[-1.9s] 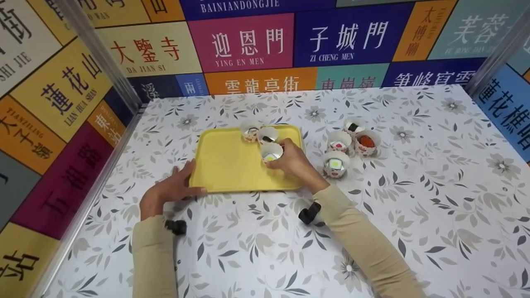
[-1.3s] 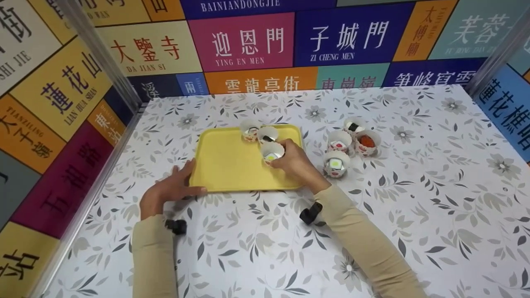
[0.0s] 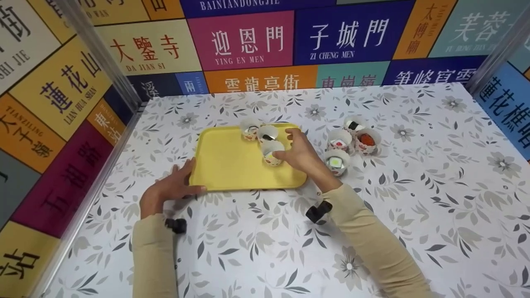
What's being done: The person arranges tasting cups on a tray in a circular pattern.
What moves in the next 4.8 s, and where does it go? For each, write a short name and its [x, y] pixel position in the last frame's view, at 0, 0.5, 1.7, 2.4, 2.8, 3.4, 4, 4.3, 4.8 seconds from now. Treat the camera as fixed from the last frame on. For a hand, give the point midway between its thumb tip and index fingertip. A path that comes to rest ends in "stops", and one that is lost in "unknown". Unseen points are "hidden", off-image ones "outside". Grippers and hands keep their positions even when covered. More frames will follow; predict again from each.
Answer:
right hand: [286, 138] [317, 129] [370, 111] [372, 122] [369, 127] [369, 132] [371, 130] [371, 129] [368, 125]

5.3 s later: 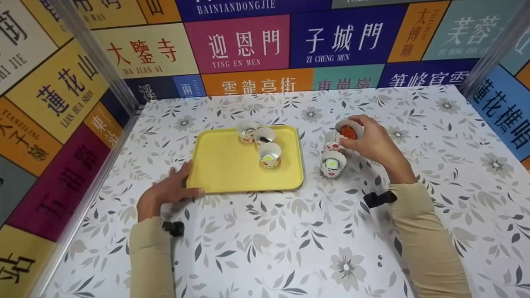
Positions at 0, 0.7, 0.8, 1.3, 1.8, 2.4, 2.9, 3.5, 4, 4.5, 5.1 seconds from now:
paper cup with red roe sushi: [349, 133] [317, 148] [313, 151] [296, 163] [270, 171] [257, 174] [256, 171] stops
right hand: [349, 126] [317, 143] [313, 145] [297, 158] [273, 167] [260, 170] [266, 162] [267, 158] [270, 159] [295, 154] [320, 151]

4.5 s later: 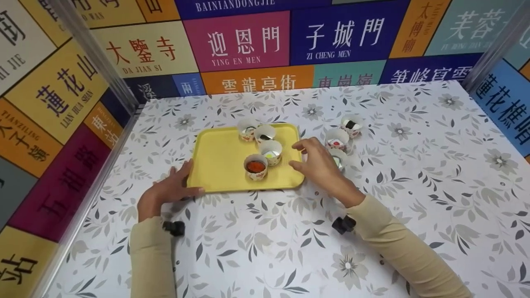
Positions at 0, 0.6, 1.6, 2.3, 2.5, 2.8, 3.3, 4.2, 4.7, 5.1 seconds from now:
paper cup with green-topped sushi: [338, 161] [338, 161] [338, 161] [334, 161] [334, 161] [333, 161] [329, 160] [303, 172] [287, 182] [270, 182]
right hand: [296, 152] [321, 149] [344, 150] [339, 157] [338, 156] [337, 156] [332, 154] [306, 170] [291, 179] [274, 180]

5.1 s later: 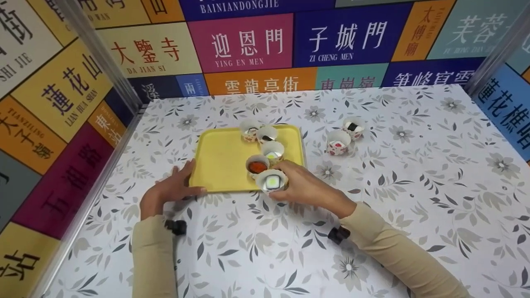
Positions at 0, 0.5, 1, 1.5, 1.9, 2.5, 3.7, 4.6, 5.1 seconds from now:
paper cup with green-topped sushi: [272, 182] [248, 171] [232, 160] [230, 159] [231, 161] [235, 163] stops
right hand: [276, 180] [251, 167] [236, 155] [234, 154] [235, 156] [242, 158] [261, 145] [306, 131] [334, 119]

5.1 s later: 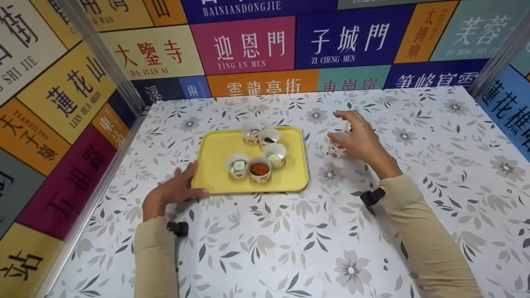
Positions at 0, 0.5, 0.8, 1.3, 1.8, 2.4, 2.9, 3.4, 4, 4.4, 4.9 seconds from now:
paper cup with seaweed-wrapped sushi: [356, 129] [356, 129] [356, 129] [356, 129] [356, 129] [356, 129] [357, 130] [360, 126] [351, 119] [340, 122] [320, 129]
right hand: [336, 121] [354, 114] [362, 112] [366, 118] [363, 121] [362, 122] [361, 125] [365, 117] [357, 111] [346, 114] [325, 122]

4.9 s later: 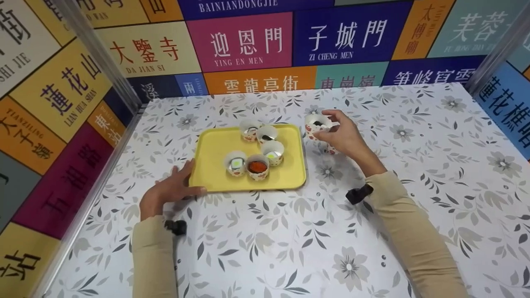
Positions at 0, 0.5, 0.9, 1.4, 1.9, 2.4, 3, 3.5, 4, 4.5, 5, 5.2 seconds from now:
paper cup with seaweed-wrapped sushi: [318, 126] [297, 129] [278, 130] [263, 128] [247, 130] [237, 133] [230, 138] [226, 144] [225, 149] stops
right hand: [323, 119] [303, 122] [283, 122] [266, 122] [251, 126] [242, 130] [233, 132] [230, 138] [230, 140] [235, 124] [246, 124] [254, 126]

